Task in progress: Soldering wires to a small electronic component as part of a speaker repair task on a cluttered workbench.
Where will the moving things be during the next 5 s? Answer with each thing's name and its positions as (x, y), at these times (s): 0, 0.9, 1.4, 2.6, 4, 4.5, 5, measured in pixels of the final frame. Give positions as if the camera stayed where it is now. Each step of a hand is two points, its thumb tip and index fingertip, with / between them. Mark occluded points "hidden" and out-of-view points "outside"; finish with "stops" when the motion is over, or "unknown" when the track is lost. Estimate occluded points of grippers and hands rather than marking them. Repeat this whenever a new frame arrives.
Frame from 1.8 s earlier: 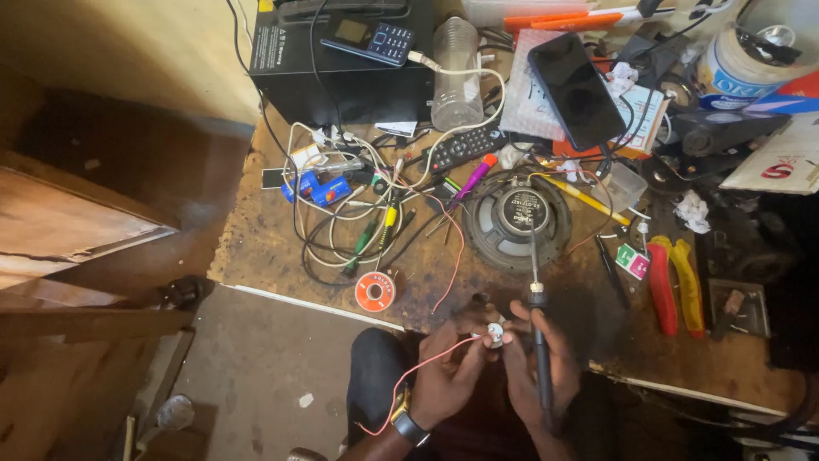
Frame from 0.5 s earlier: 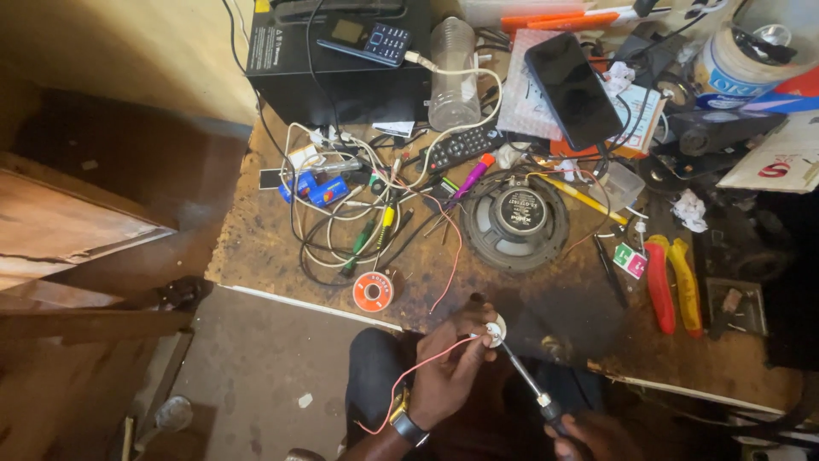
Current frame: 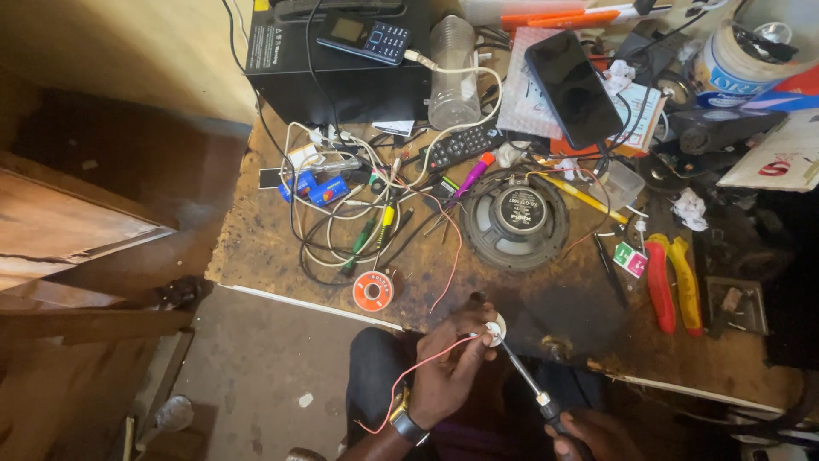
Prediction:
soldering iron with black handle: (548, 406) (547, 406) (548, 407) (550, 408) (615, 399) (621, 398) (627, 396)
right hand: (560, 447)/(564, 416) (558, 444)/(563, 417) (558, 446)/(565, 416) (562, 450)/(567, 420) (629, 447)/(634, 419) (633, 438)/(641, 417) (631, 449)/(646, 419)

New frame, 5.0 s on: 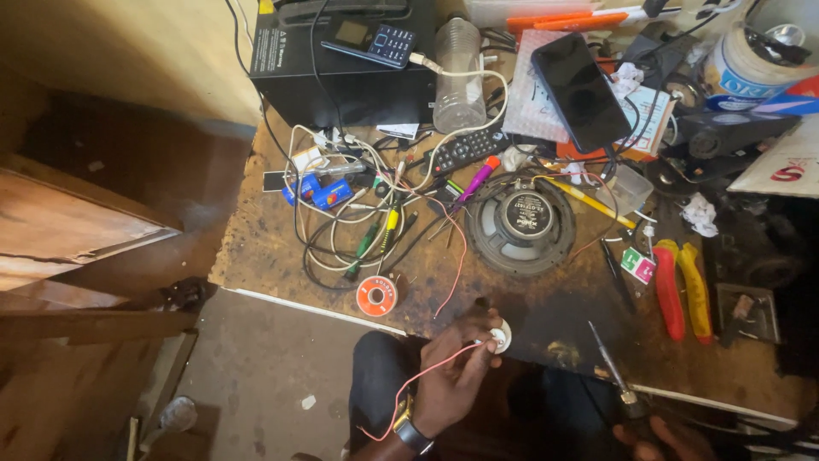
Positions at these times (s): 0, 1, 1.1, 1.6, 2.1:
right hand: (638, 459)/(653, 429) (645, 436)/(640, 426) (641, 446)/(652, 424) (637, 455)/(652, 425) (638, 454)/(652, 422)

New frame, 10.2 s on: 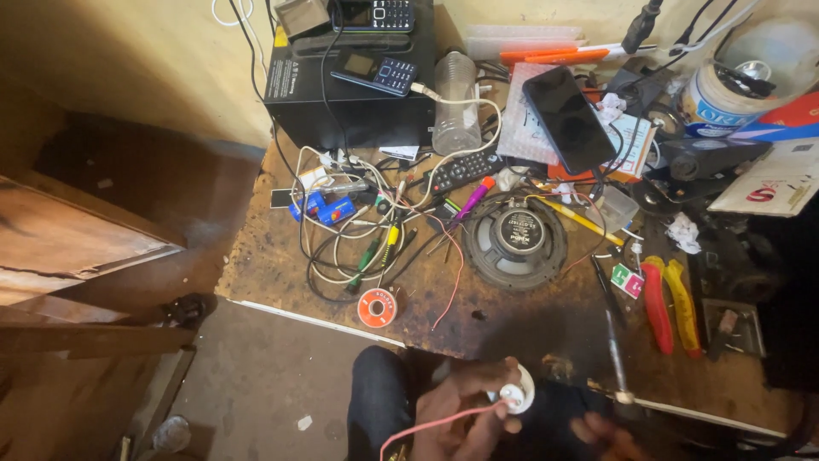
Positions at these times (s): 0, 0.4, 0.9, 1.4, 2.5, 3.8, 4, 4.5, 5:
soldering iron with black handle: (626, 405) (558, 329) (539, 331) (551, 336) (563, 333) (558, 337) (561, 337) (564, 340) (576, 338)
small round white component: (513, 392) (501, 337) (501, 339) (511, 339) (518, 341) stops
thin pink wire: (420, 428) (413, 365) (421, 371) (443, 334) (468, 365) (472, 400) (472, 406) (480, 405) (478, 398)
thin pink wire: (461, 265) (461, 265) (461, 265) (461, 265) (463, 264) (426, 296) stops
left hand: (507, 400)/(510, 387) (492, 341)/(498, 327) (491, 350)/(491, 317) (494, 360)/(503, 335) (444, 321)/(447, 302) (508, 341)/(504, 337) stops
right hand: (620, 426)/(578, 411) (527, 359)/(549, 335) (498, 348)/(510, 325) (508, 355)/(528, 331) (518, 355)/(550, 331) (514, 357)/(535, 330) (513, 358)/(538, 332) (521, 363)/(546, 338) (534, 358)/(551, 339)

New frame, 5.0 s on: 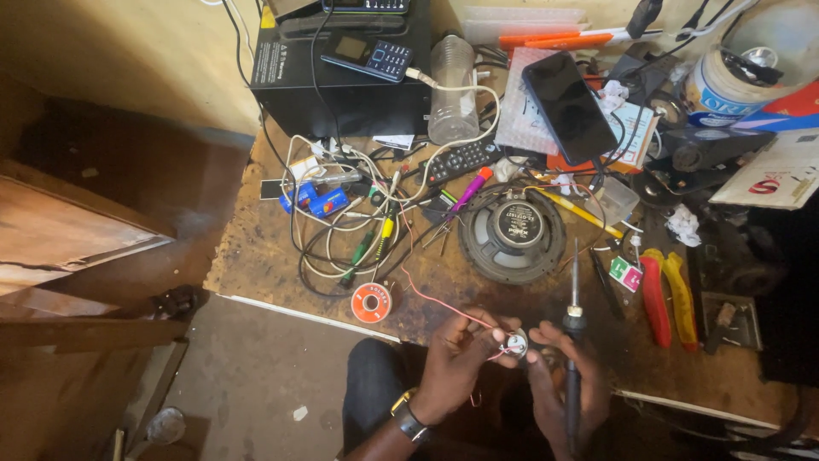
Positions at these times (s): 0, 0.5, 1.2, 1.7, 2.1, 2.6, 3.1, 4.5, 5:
soldering iron with black handle: (573, 336) (544, 326) (605, 371) (599, 392) (593, 394) (590, 392) (590, 395) (589, 402) (588, 403)
right hand: (531, 355)/(548, 337) (515, 345)/(524, 323) (625, 384)/(604, 374) (627, 422)/(620, 397) (622, 416)/(612, 395) (621, 413)/(609, 393) (618, 420)/(610, 399) (607, 435)/(602, 408) (605, 437)/(601, 409)

